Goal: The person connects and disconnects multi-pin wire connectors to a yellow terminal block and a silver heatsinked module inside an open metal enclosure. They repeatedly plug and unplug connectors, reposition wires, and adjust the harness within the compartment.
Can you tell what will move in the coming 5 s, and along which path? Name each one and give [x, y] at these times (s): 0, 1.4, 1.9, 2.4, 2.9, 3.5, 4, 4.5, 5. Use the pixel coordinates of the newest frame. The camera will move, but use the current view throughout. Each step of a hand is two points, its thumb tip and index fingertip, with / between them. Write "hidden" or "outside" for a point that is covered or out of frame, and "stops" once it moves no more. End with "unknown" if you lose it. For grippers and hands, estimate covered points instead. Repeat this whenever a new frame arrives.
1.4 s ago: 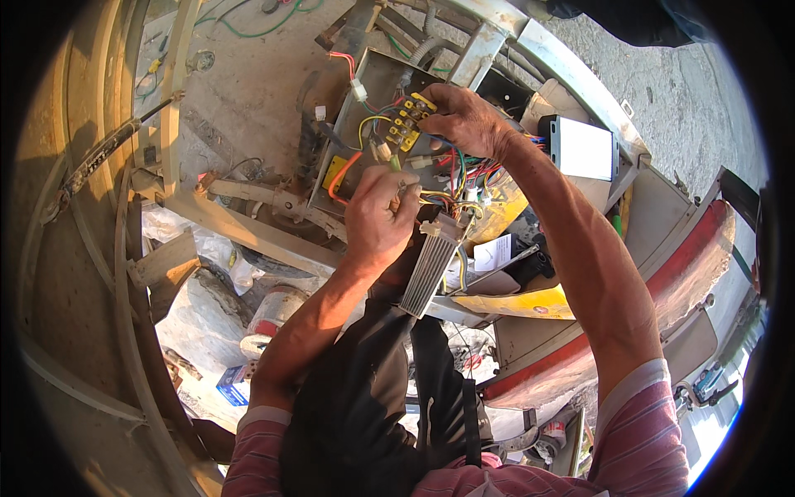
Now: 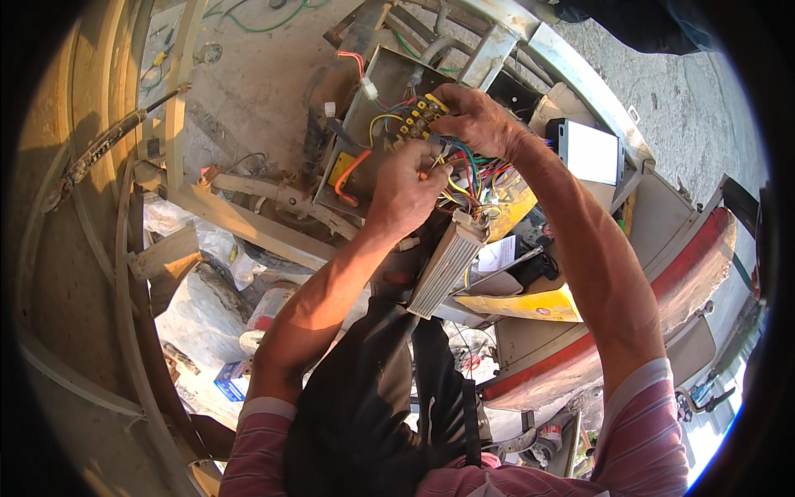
left hand: [443, 170]/[437, 155] [373, 199]/[371, 191] [371, 194]/[371, 189] [377, 193]/[377, 187] [373, 192]/[370, 181] [403, 140]/[402, 129] stops
right hand: [434, 128]/[434, 113] [420, 136]/[426, 112] [426, 143]/[422, 113] stops

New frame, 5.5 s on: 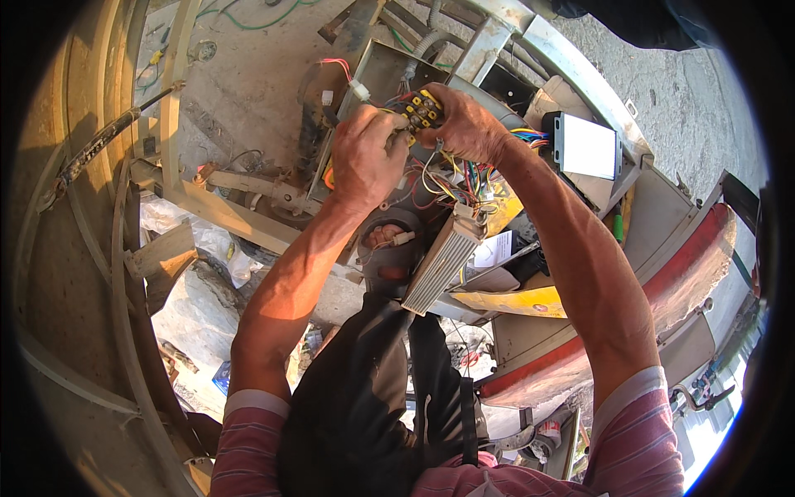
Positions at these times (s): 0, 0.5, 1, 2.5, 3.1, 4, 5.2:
left hand: [405, 134]/[401, 126] [402, 136]/[400, 125] [405, 136]/[402, 128] [410, 152]/[419, 157] [411, 148]/[416, 159] [411, 162]/[409, 160] [409, 147]/[417, 154]

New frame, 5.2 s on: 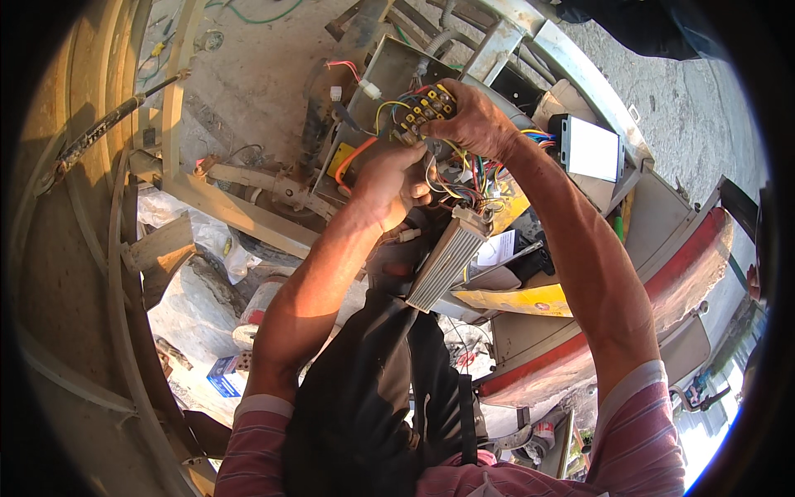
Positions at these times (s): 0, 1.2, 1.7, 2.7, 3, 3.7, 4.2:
left hand: [418, 143]/[425, 151] [417, 139]/[438, 154] [418, 137]/[426, 155] [409, 130]/[397, 131] [410, 128]/[398, 127] [354, 128]/[349, 123] [370, 187]/[366, 185]

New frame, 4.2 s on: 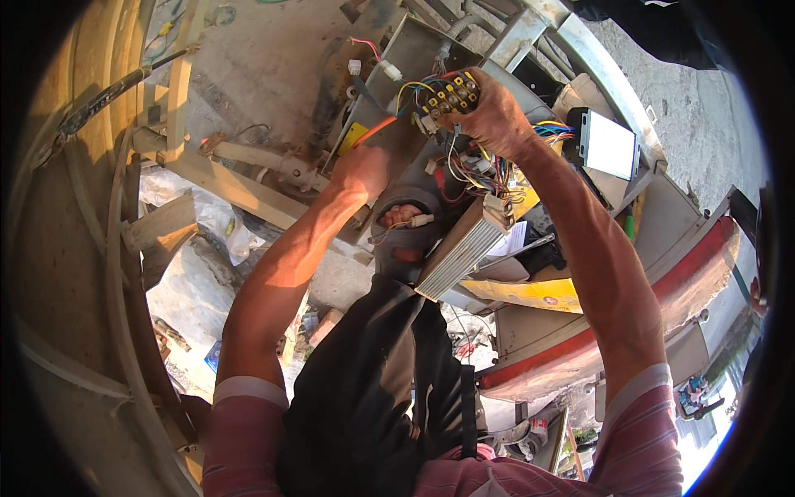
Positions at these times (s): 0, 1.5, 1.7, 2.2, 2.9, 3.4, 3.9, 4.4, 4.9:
left hand: [381, 170]/[377, 168] [419, 114]/[423, 104] [422, 117]/[427, 108] [423, 118]/[428, 108] [426, 121]/[425, 113] stops

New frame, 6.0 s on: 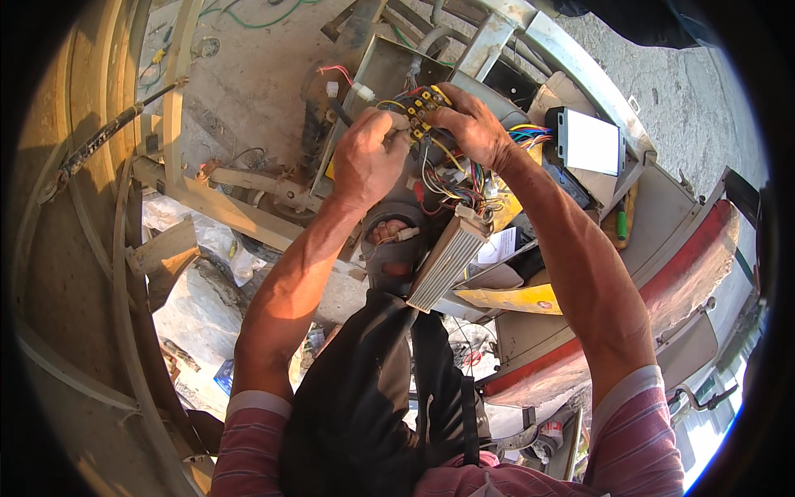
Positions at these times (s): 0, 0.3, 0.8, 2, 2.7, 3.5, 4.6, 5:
left hand: [403, 133]/[399, 128] [403, 132]/[399, 129] [404, 131]/[399, 123] [396, 136]/[397, 141] [390, 148]/[388, 145] [387, 138]/[392, 131] stops
right hand: [428, 121]/[417, 112] [432, 115]/[415, 112] [439, 107]/[420, 102] [431, 130]/[415, 100] [447, 132]/[428, 107] [432, 125]/[442, 90] [449, 156]/[446, 155] [405, 157]/[416, 147]

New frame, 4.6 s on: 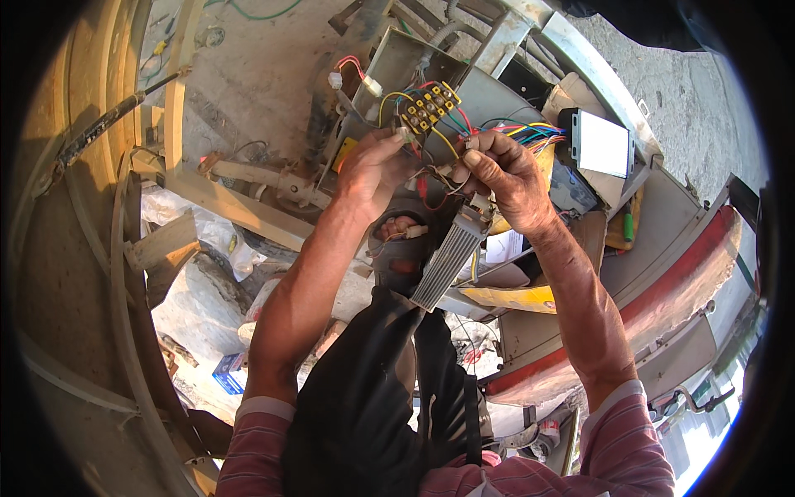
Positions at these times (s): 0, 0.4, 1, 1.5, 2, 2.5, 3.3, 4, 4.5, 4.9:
silver finned heatsink module with wires: [448, 261] [448, 263] [454, 263] [456, 264] [454, 267] [456, 269] [454, 276] [455, 276] [447, 276] [446, 275]
white multi-pin wire connector: [406, 134] [406, 132] [414, 131] [415, 133] [410, 131] [422, 128] [425, 136] stops
left hand: [397, 133]/[403, 126] [396, 134]/[405, 127] [394, 135]/[399, 129] [396, 118]/[408, 115] [388, 109]/[398, 102] [398, 115]/[407, 100] [421, 129]/[417, 115] [395, 125]/[402, 116] [394, 128]/[402, 122] [373, 112]/[386, 116]
right hand: [464, 153]/[460, 152] [417, 153]/[427, 143] [455, 161]/[457, 152] [452, 180]/[458, 173] [453, 183]/[458, 174] [456, 187]/[463, 175] [453, 199]/[459, 187] [453, 197]/[458, 187] [428, 175]/[431, 167] [420, 165]/[428, 158]

